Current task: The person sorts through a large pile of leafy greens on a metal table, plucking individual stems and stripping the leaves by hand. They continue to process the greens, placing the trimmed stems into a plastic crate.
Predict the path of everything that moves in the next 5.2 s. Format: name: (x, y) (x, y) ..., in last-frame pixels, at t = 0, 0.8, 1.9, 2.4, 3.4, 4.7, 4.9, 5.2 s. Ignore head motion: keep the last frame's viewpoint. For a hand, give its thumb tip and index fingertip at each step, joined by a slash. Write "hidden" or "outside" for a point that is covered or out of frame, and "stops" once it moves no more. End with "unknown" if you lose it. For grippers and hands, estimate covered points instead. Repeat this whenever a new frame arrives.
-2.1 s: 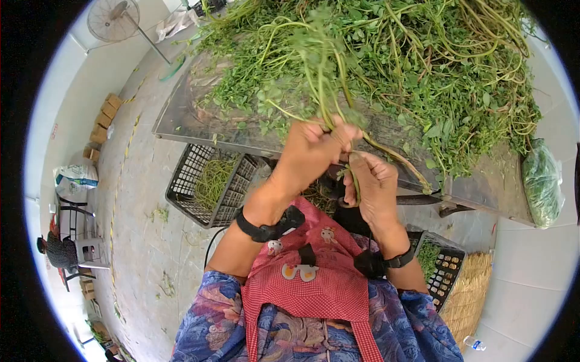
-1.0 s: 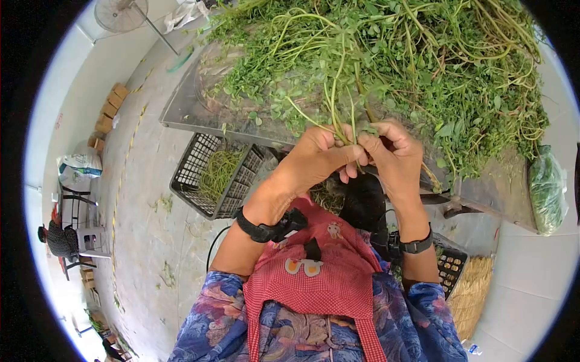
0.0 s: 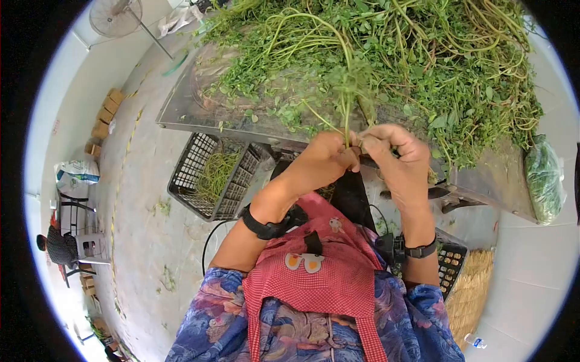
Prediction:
branched leafy sprig: (344, 118) (350, 118) (349, 107) (339, 99) (356, 29) (346, 58) stops
handful of leafy tips: hidden hidden (403, 113) (399, 106) (395, 36) (387, 55) (372, 64) (385, 50)
left hand: (357, 159)/(362, 159) (357, 135)/(360, 142) (359, 129)/(366, 126) (351, 125)/(358, 124) (365, 41)/(373, 46) (354, 76)/(355, 77) (355, 79)/(357, 82) (352, 75)/(354, 81)
right hand: (369, 134)/(363, 133) (373, 130)/(372, 122) (380, 115)/(372, 111) (378, 103)/(378, 108) (390, 32)/(379, 30) (371, 52)/(363, 50) (355, 65)/(351, 64) (376, 49)/(373, 51)

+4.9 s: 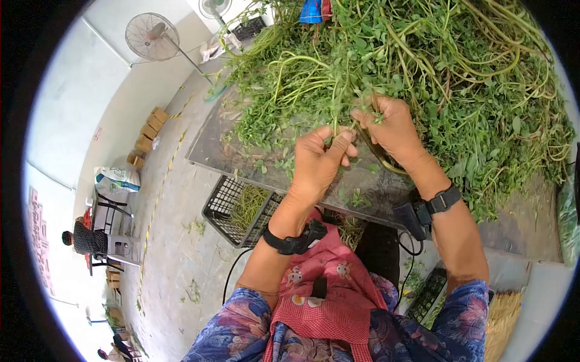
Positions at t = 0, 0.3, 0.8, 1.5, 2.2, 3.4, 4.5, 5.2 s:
branched leafy sprig: (339, 110) (332, 112) (341, 117) (346, 126) (315, 116) (334, 132) (337, 136) (345, 137)
handful of leafy tips: (373, 110) (386, 93) (384, 100) (379, 105) (384, 109) (369, 107) (357, 130) (369, 114)
left hand: (349, 133)/(354, 135) (343, 131)/(348, 136) (347, 138)/(353, 144) (357, 143)/(361, 149) (327, 133)/(331, 139) (346, 144)/(350, 124) (348, 146)/(341, 119) (347, 151)/(348, 133)
right hand: (353, 115)/(351, 113) (374, 94)/(373, 96) (368, 97)/(360, 106) (374, 112)/(376, 108) (376, 89)/(367, 100) (356, 114)/(349, 115) (339, 139)/(338, 129) (347, 116)/(340, 104)

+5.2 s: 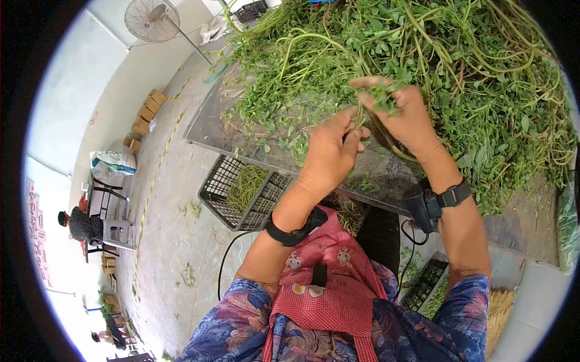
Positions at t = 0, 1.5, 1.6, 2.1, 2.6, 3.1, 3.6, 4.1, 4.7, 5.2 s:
branched leafy sprig: (358, 118) (371, 122) (362, 117) (354, 112) (356, 110) (348, 111) (355, 118) (348, 114) (352, 124) (335, 143)
handful of leafy tips: (385, 95) (396, 98) (398, 92) (396, 90) (396, 91) (378, 109) (392, 97) (395, 89) stops
left hand: (358, 132)/(360, 114) (368, 144)/(379, 139) (368, 134)/(378, 129) (359, 114)/(367, 121) (361, 117)/(366, 122) (350, 110)/(358, 113) (367, 123)/(368, 124) (359, 115)/(362, 123) (371, 121)/(374, 125) (339, 113)/(355, 104)
right hand: (362, 96)/(355, 83) (377, 87)/(369, 89) (370, 92)/(367, 91) (371, 93)/(373, 93) (370, 94)/(370, 88) (369, 122)/(368, 107) (374, 87)/(367, 99) (366, 87)/(360, 97) (366, 93)/(367, 98) (374, 85)/(363, 91)

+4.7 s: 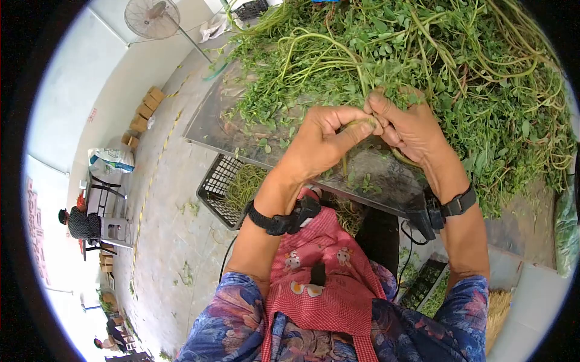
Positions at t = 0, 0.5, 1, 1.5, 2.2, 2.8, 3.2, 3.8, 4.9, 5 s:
branched leafy sprig: (355, 127) (338, 145) (218, 159) hidden hidden hidden hidden hidden hidden hidden
long thick curved stalk: (362, 77) (362, 77) (362, 77) (362, 77) (362, 77) (362, 77) (362, 77) (355, 112) (363, 135) (367, 138)
handful of leafy tips: (399, 95) (399, 96) (398, 103) (396, 102) (406, 99) (408, 112) (437, 151) (470, 188) hidden hidden
left hand: (375, 125)/(377, 129) (342, 116)/(359, 106) (218, 138)/(227, 141) (209, 159)/(194, 158) (369, 159)/(335, 99) (382, 208)/(392, 180) (376, 244)/(391, 215) (390, 174)/(384, 142) (343, 104)/(347, 107) (343, 108)/(350, 111)
right hand: (371, 97)/(371, 101) (378, 88)/(367, 94) (383, 78)/(381, 108) (373, 87)/(372, 105) (390, 76)/(384, 96) (396, 84)/(386, 100) (430, 112)/(419, 130) (480, 154)/(461, 171) (507, 287)/(508, 282) (511, 262)/(511, 250)

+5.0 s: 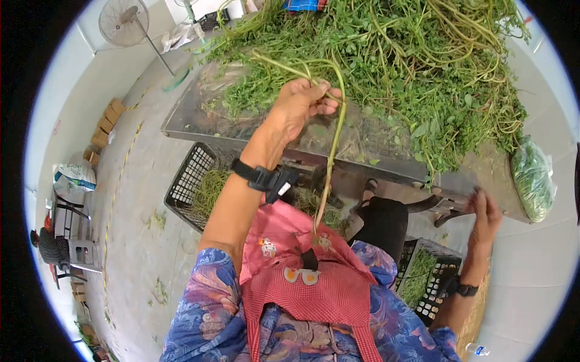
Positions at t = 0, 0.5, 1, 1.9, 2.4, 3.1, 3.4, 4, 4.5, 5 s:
long thick curved stalk: (343, 109) (347, 98) (329, 107) (331, 96) (357, 62) (331, 78) (328, 71) (339, 83) (311, 68) (267, 61)
left hand: (326, 84)/(330, 88) (323, 90)/(332, 94) (324, 91)/(331, 96) (305, 70)/(319, 83) (301, 65)/(305, 81) (318, 58)/(331, 61) (314, 43)/(328, 46) (342, 78)/(343, 74) (321, 79)/(321, 87) (258, 61)/(269, 63)
right hand: (479, 195)/(476, 188) (348, 100)/(340, 106) (339, 120)/(347, 122) (333, 105)/(334, 128) (365, 94)/(355, 99) (351, 78)/(349, 93) (346, 77)/(337, 93) (359, 96)/(352, 113) (380, 85)/(350, 106) (316, 205)/(314, 193)

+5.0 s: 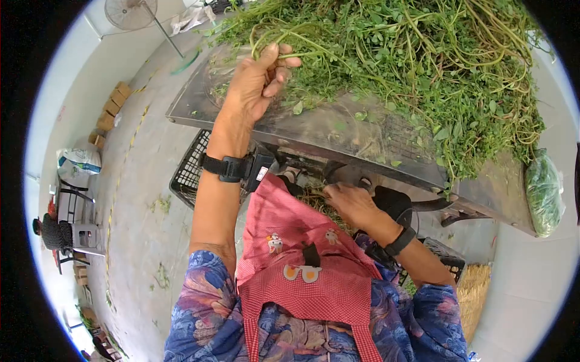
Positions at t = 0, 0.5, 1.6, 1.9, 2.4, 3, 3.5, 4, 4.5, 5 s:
long thick curved stalk: (285, 45) hidden (276, 56) stops
thin leafy sprig: hidden hidden (382, 62) (383, 61) (367, 67) (303, 80) (332, 96) (341, 70) (329, 94) hidden
left hand: (276, 45)/(288, 48) outside (308, 95)/(295, 71) (351, 149)/(341, 117) (330, 102)/(327, 92) (306, 95)/(317, 95) (325, 126)/(343, 135) (330, 76)/(337, 87) (328, 80)/(337, 82) (312, 90)/(301, 70)
right hand: (330, 203)/(327, 190) (334, 191)/(330, 181) (411, 72)/(399, 76) (417, 73)/(401, 75) (399, 88)/(388, 88) (335, 174)/(329, 147) (360, 127)/(352, 125) (341, 66)/(338, 76) (364, 60)/(355, 64) (368, 60)/(359, 68)

